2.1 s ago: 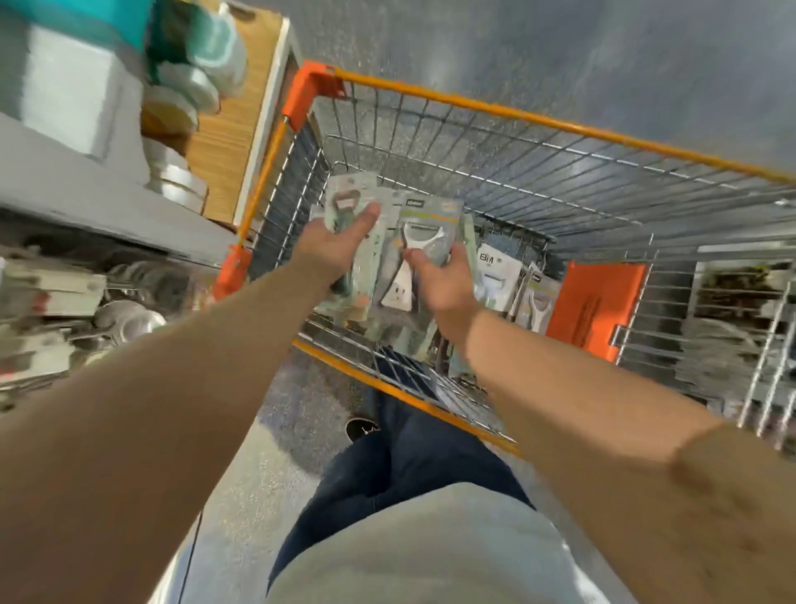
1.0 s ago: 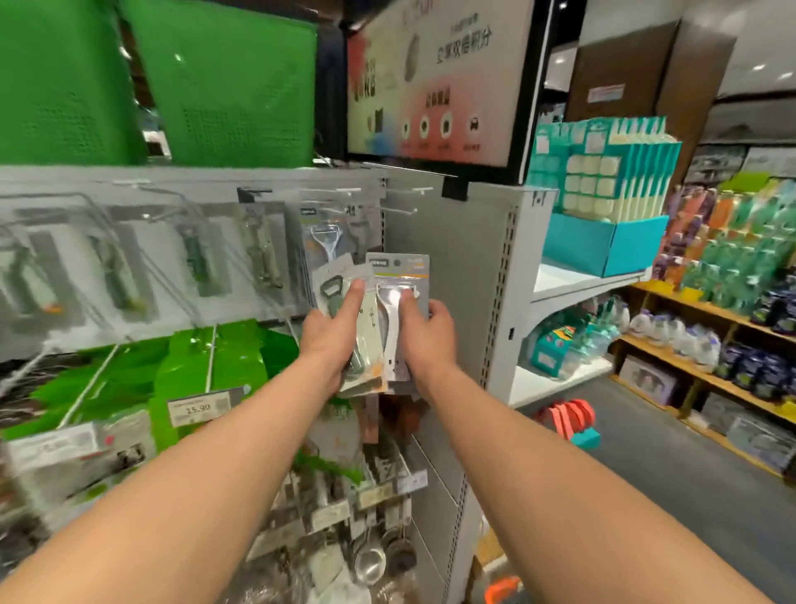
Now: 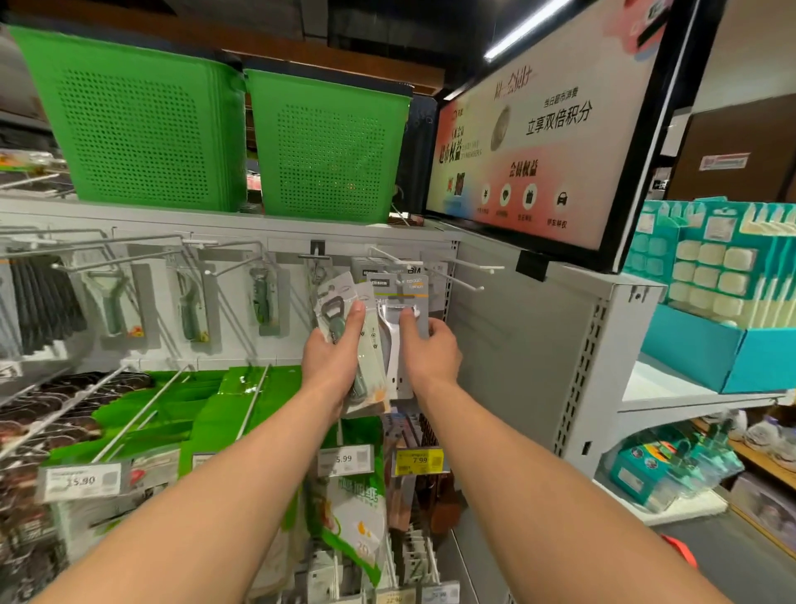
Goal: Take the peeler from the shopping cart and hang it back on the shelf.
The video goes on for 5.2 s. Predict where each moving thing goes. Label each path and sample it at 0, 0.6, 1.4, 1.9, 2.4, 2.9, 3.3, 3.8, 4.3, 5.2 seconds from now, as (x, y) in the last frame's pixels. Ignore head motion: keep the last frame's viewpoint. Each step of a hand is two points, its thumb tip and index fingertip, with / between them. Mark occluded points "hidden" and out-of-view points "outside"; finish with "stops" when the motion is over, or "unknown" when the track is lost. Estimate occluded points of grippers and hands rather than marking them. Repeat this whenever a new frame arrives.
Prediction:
white peeler in grey pack: (396, 331) (387, 317) (387, 325) stops
pair of green bottle opener packs: (353, 344) (347, 335) (313, 358) (295, 350) (223, 344) (229, 337) (240, 335) (241, 338) (238, 332) (269, 302)
left hand: (363, 299)/(349, 325) (359, 288)/(322, 311) (311, 315)/(279, 333) (277, 321)/(248, 335) (184, 302)/(149, 324) (204, 301)/(187, 313) (232, 313)/(203, 318) (187, 319)/(194, 316) (192, 310)/(193, 294) (240, 269)/(256, 270)
right hand: (412, 307)/(412, 322) (391, 294)/(409, 312) (335, 319)/(330, 330) (325, 302)/(315, 313) (243, 290)/(238, 299) (225, 286)/(223, 308) (235, 294)/(228, 308) (216, 279)/(221, 315) (215, 307)/(236, 293) (250, 279)/(266, 281)

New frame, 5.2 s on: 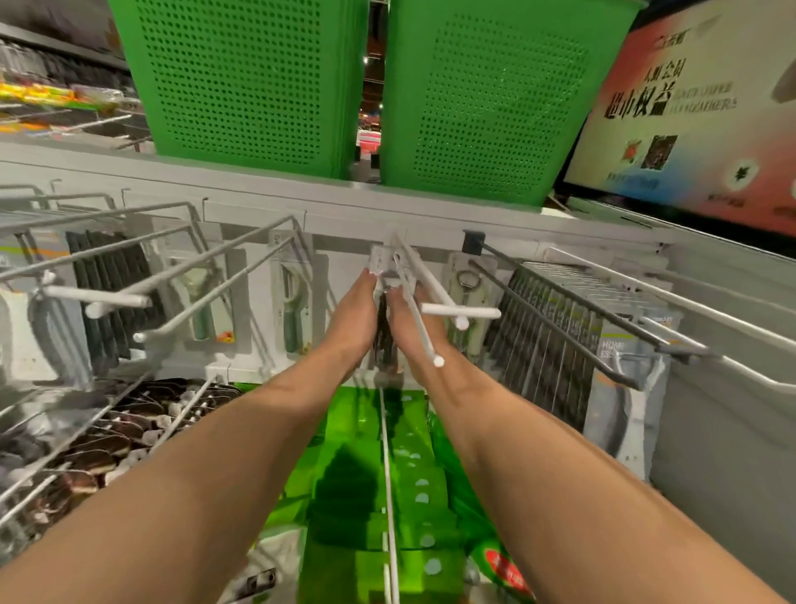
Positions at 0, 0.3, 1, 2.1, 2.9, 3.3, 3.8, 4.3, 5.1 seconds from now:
left hand: (379, 275)/(400, 277) (361, 297)/(361, 292) outside outside outside outside outside outside outside
right hand: (388, 289)/(401, 287) (415, 320)/(419, 311) outside outside outside outside outside outside outside

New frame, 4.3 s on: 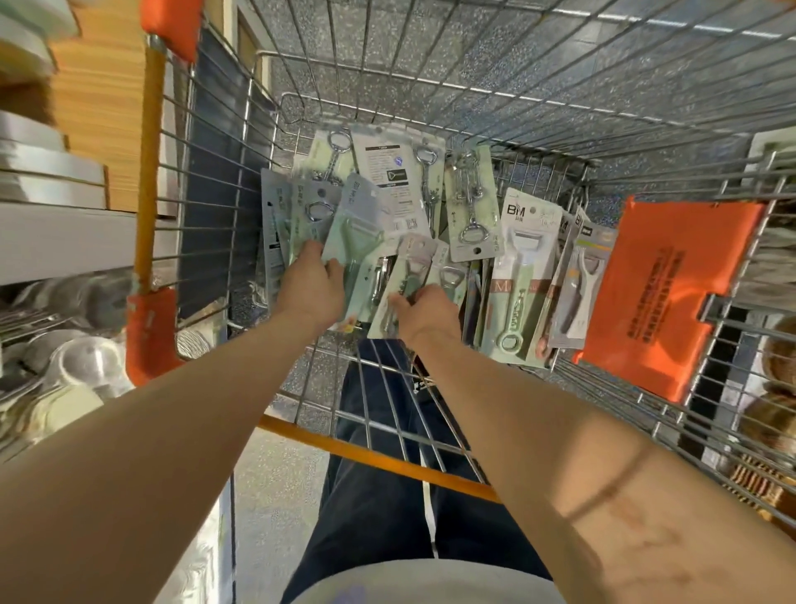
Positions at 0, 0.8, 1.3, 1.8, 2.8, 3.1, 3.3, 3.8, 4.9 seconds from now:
green Y-shaped peeler pack: (356, 252) (373, 226) (364, 239) hidden hidden hidden hidden hidden hidden
green bottle opener pack: (404, 284) (402, 267) (390, 269) (370, 281) hidden hidden hidden hidden hidden
left hand: (332, 256)/(326, 259) (371, 250)/(370, 249) (363, 253)/(366, 256) (341, 240)/(341, 240) unknown
right hand: (391, 289)/(406, 302) (430, 277)/(421, 282) (431, 301)/(463, 298) (432, 290)/(464, 277) unknown

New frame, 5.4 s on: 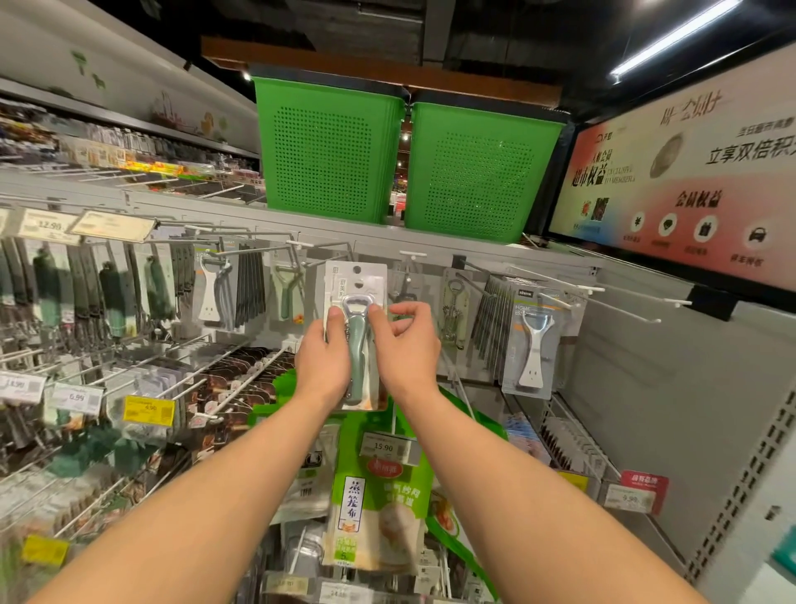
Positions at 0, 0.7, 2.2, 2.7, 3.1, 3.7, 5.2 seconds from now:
green Y-shaped peeler pack: hidden (339, 331) (358, 326) (364, 320) (367, 322) (368, 328) (216, 302)
green bottle opener pack: (356, 336) (396, 334) (404, 319) (404, 303) (405, 295) (405, 304) (405, 304)
left hand: (332, 305)/(342, 318) (314, 302)/(329, 327) (346, 317)/(369, 323) (352, 305)/(369, 322) (355, 303)/(367, 316) (350, 304)/(352, 309) (202, 288)/(206, 283)
right hand: (377, 303)/(387, 311) (425, 306)/(420, 311) (392, 308)/(402, 308) (393, 290)/(407, 296) (397, 288)/(403, 285) (410, 290)/(398, 310) (246, 283)/(253, 286)

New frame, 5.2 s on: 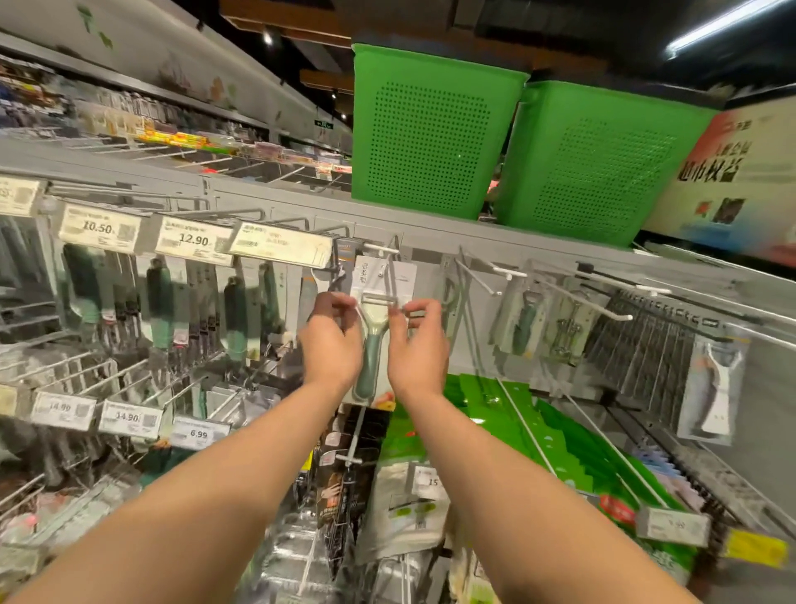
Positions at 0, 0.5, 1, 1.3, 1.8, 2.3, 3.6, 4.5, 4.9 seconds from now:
green Y-shaped peeler pack: (376, 333) (387, 296) (390, 287) (390, 298) stops
left hand: (345, 310)/(349, 304) (376, 288)/(371, 279) (397, 290)/(384, 285) (452, 334)/(449, 335) outside/(795, 546) outside outside outside outside
right hand: (402, 307)/(409, 310) (411, 293)/(406, 283) (424, 305)/(418, 298) (490, 348)/(482, 358) outside outside outside outside outside

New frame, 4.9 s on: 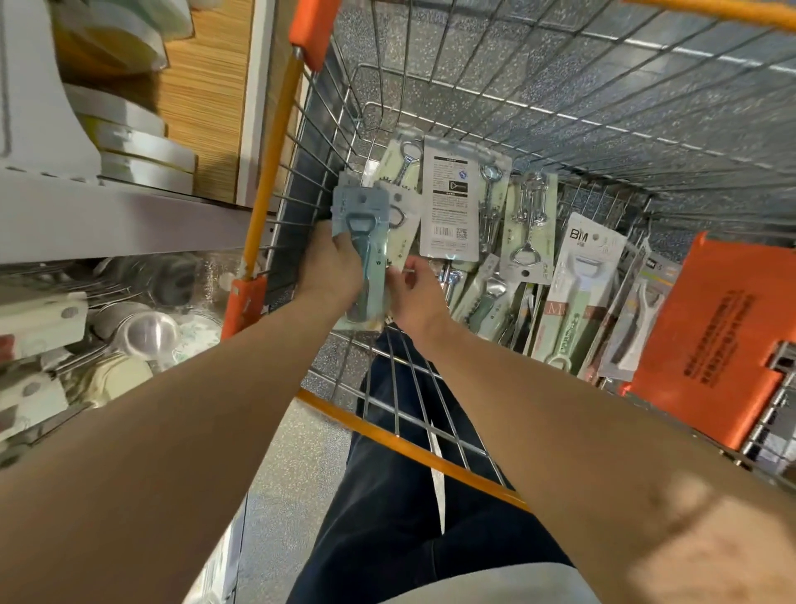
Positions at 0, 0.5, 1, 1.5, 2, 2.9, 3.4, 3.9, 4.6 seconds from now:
green bottle opener pack: (359, 255) (425, 236) (448, 224) (465, 219) (508, 162) hidden hidden hidden hidden
metal corkscrew opener pack: (397, 243) (470, 240) (496, 231) (522, 226) (588, 209) hidden hidden hidden hidden
metal corkscrew opener pack: (530, 228) (530, 228) (527, 226) (541, 229) (549, 204) hidden hidden hidden hidden
left hand: (339, 229)/(346, 230) (454, 200)/(421, 204) (480, 183)/(421, 190) (532, 171)/(439, 181) (666, 100)/(487, 83) unknown
right hand: (391, 267)/(392, 270) (469, 239)/(470, 233) (515, 274)/(496, 286) (575, 252)/(563, 261) (727, 121)/(653, 170) unknown

